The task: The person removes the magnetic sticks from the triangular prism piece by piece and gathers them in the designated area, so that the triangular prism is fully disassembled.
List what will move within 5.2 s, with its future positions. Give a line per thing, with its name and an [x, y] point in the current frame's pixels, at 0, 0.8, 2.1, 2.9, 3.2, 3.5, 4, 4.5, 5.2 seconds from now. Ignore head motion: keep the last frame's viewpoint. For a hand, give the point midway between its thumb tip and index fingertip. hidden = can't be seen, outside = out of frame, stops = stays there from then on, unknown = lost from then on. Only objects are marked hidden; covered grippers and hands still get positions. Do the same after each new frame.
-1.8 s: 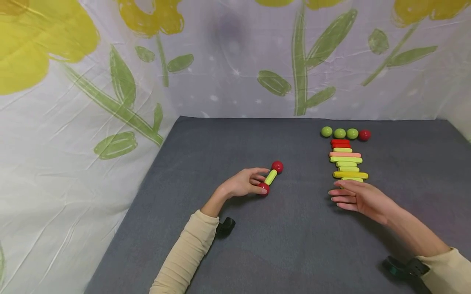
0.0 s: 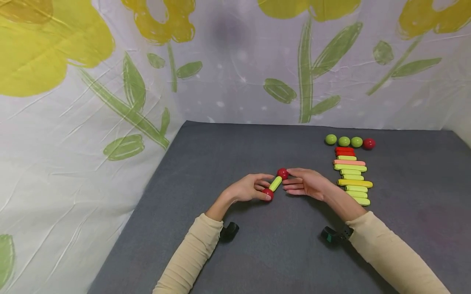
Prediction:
red magnetic ball: [283, 174] [282, 172] [305, 157] [341, 151] [358, 148] [371, 148] [383, 152] [386, 150] [381, 145]
right hand: [281, 171] [275, 171] [298, 155] [335, 147] [349, 145] [363, 145] [376, 146] [377, 144] [373, 141]

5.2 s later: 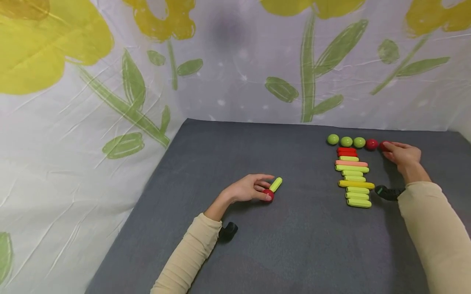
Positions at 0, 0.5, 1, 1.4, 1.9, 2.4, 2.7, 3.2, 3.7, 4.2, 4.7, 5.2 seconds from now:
right hand: [376, 141] [376, 140] [384, 141] [389, 140] [391, 139] [372, 136] [346, 145] [308, 163] [279, 178] [272, 179] [271, 179] [278, 175]

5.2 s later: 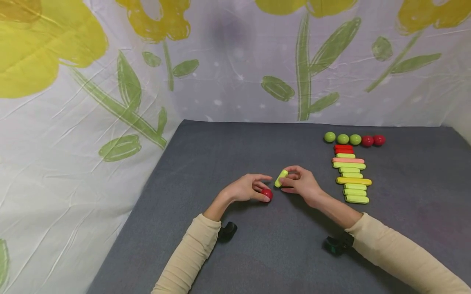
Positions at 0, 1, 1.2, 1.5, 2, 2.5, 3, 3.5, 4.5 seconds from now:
short lime-green magnetic stick: [281, 178] [322, 175] [332, 174] [340, 180] [350, 194] [356, 202] [359, 205] stops
right hand: [276, 174] [318, 168] [328, 169] [337, 174] [349, 189] [353, 198] [355, 204] [360, 204] [347, 208]

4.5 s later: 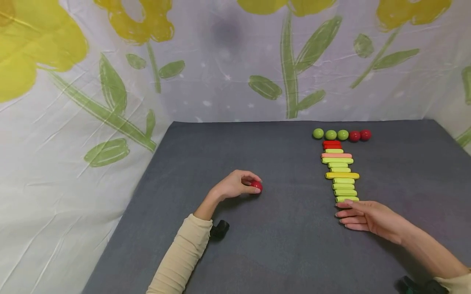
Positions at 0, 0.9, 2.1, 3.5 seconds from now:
red magnetic ball: [257, 187] [272, 150] [300, 141] [309, 138]
left hand: [255, 187] [268, 148] [296, 137] [305, 128]

